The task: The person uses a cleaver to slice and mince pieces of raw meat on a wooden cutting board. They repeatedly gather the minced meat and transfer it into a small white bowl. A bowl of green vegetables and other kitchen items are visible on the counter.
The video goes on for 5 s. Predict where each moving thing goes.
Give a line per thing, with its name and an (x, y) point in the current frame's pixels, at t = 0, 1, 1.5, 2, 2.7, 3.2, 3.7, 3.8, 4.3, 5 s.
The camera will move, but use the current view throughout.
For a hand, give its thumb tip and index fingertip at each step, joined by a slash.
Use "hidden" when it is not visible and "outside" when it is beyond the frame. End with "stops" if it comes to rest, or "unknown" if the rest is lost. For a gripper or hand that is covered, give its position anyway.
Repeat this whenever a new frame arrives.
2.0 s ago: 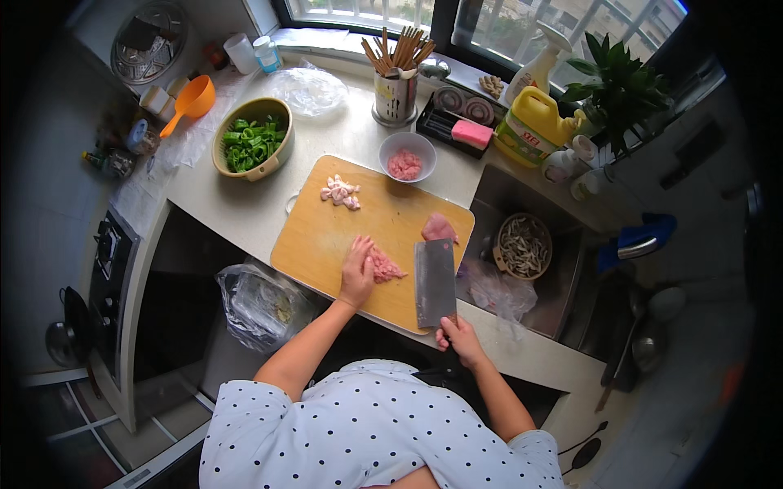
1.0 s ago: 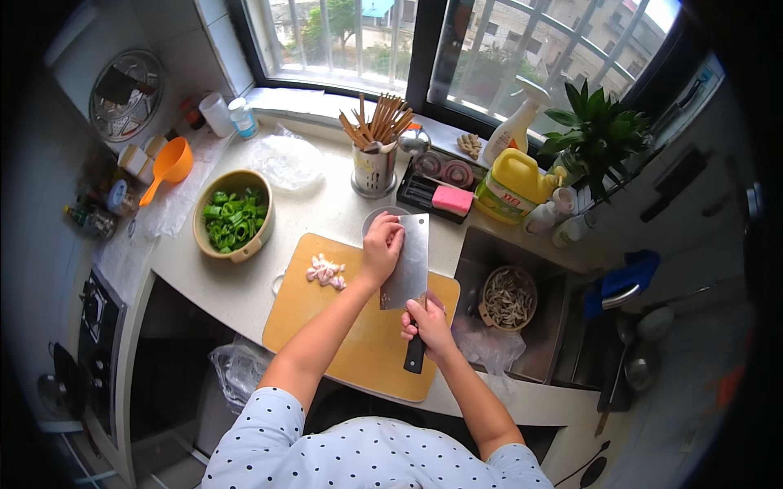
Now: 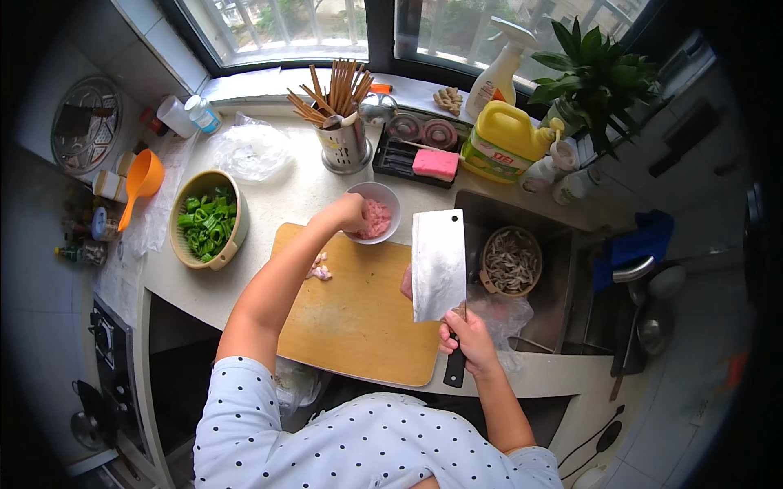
steel cleaver with black handle: (439, 269) (458, 289) (486, 296) (457, 307) (362, 338) (364, 331) (366, 329) (354, 321) (377, 311) (363, 335)
slab of raw pink meat: (407, 282) (407, 282) (426, 290) (360, 308) (348, 314) (346, 308) (347, 308) (343, 309) (350, 325) (348, 318)
left hand: (365, 225)/(361, 220) (374, 220)/(383, 217) (419, 283)/(421, 271) (358, 307)/(349, 303) (357, 329)/(357, 319) (362, 333)/(359, 315) (363, 330)/(358, 312) (362, 331)/(357, 313) stops
right hand: (448, 313)/(447, 319) (466, 334)/(464, 339) (477, 342)/(478, 347) (457, 358)/(457, 360) (387, 375)/(397, 353) (387, 368)/(397, 345) (387, 360)/(395, 339) (378, 353)/(387, 333) (403, 350)/(406, 333) (393, 366)/(400, 348)

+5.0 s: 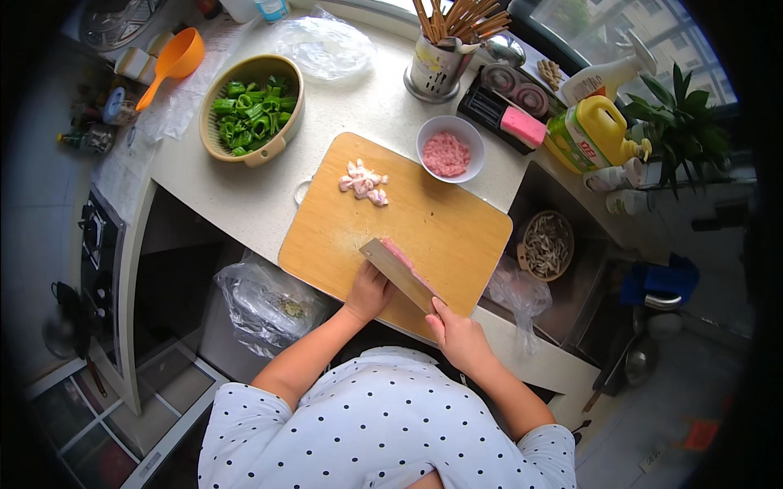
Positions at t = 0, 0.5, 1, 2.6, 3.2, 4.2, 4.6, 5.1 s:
steel cleaver with black handle: (403, 276) (383, 254) (406, 249) (402, 279) (375, 249) (392, 270) (411, 247) (372, 257)
slab of raw pink meat: (396, 254) (399, 254) (399, 270) (397, 260) (395, 256) (391, 263) (388, 270) (386, 255)
left hand: (396, 276)/(398, 257) (398, 274)/(401, 255) (392, 275)/(396, 262) (395, 277)/(399, 261) (397, 274)/(400, 258) (395, 277)/(394, 261) (390, 282)/(392, 274) (394, 279)/(396, 261)
right hand: (427, 318)/(436, 300) (413, 297)/(420, 279) (427, 289)/(430, 276) (425, 322)/(435, 304) (402, 293)/(410, 275) (410, 307)/(419, 288) (427, 290)/(429, 278) (398, 301)/(409, 284)

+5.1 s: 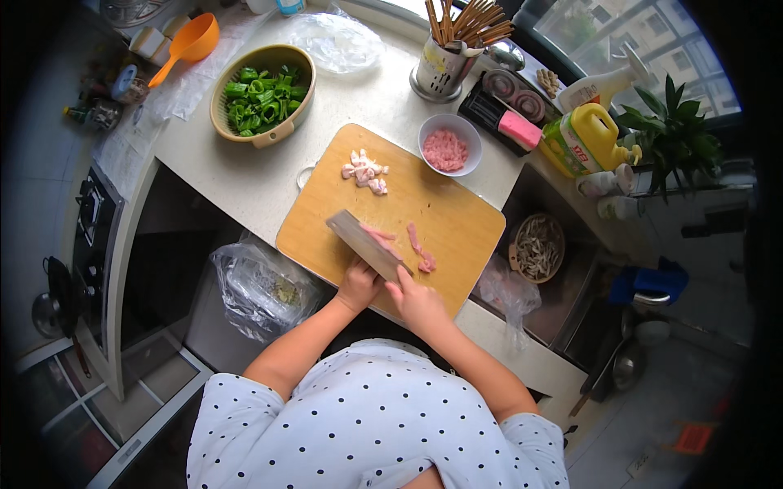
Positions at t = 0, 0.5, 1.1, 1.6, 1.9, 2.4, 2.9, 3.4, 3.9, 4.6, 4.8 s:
steel cleaver with black handle: (367, 246) (381, 234) (362, 244) (357, 234) (390, 253) (358, 245) (405, 239) (391, 258) (367, 236) (410, 239) (392, 251)
slab of raw pink meat: (382, 241) (385, 258) (383, 258) (381, 259) (380, 259) (382, 256) (381, 261) (379, 258) (381, 233) (380, 241) (377, 247)
left hand: (387, 268)/(390, 250) (382, 267)/(385, 257) (380, 270)/(381, 255) (379, 267)/(380, 255) (377, 268)/(379, 258) (378, 267)/(378, 252) (377, 261)/(379, 253) (379, 258)/(385, 244) (378, 251)/(383, 236) stops
right hand: (391, 289)/(402, 274) (405, 272)/(407, 267) (392, 288)/(400, 276) (388, 272)/(394, 266) (418, 297)/(421, 288) (385, 288)/(395, 274) (422, 277)/(420, 286) (416, 303)/(423, 291) (395, 280)/(406, 266) (423, 281)/(426, 272) (419, 297)/(424, 285)

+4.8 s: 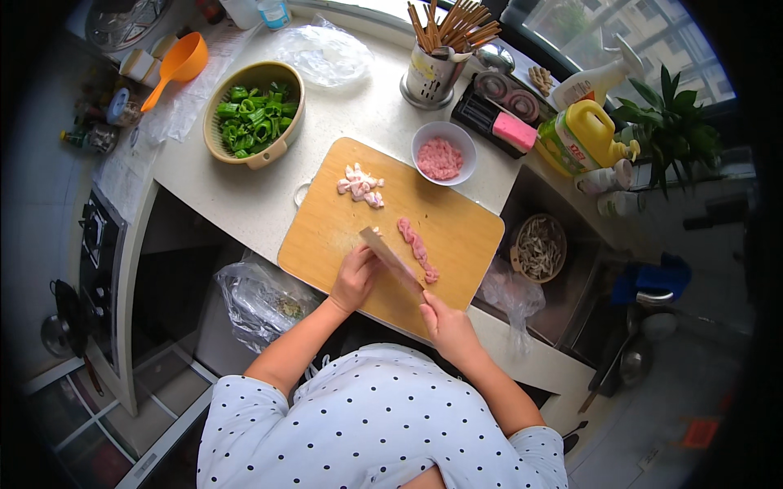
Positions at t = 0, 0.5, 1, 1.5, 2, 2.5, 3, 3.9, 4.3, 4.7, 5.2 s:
steel cleaver with black handle: (393, 263) (357, 238) (349, 227) (389, 268) (365, 237) (361, 232) (395, 266) (382, 241) (385, 237) (393, 260) (391, 261)
right hand: (421, 308)/(426, 295) (384, 284)/(394, 272) (378, 271)/(384, 258) (419, 310)/(423, 298) (393, 281)/(397, 274) (393, 270)/(397, 272) (422, 304)/(421, 304) (408, 276)/(408, 289) (411, 270)/(411, 278) (418, 297)/(418, 310) (415, 300)/(415, 310)

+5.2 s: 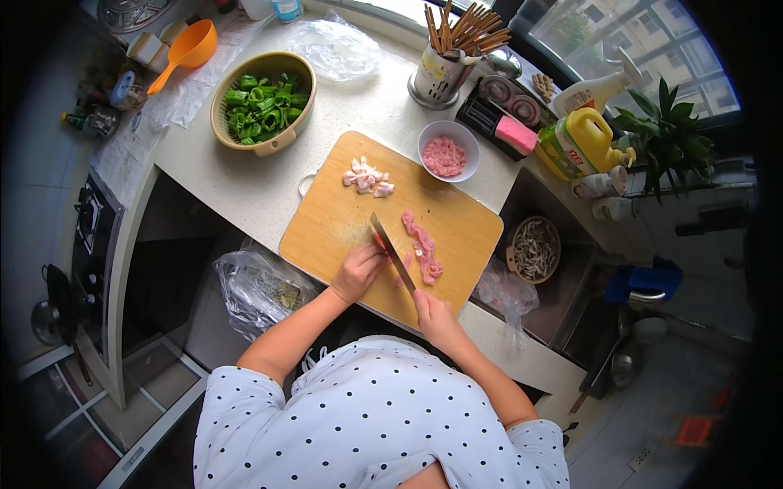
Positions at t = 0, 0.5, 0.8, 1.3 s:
steel cleaver with black handle: (393, 254) (389, 241) (372, 222) (407, 210)
right hand: (416, 293)/(415, 304) (412, 272)/(404, 285) (397, 252)/(396, 272) (430, 246)/(419, 268)

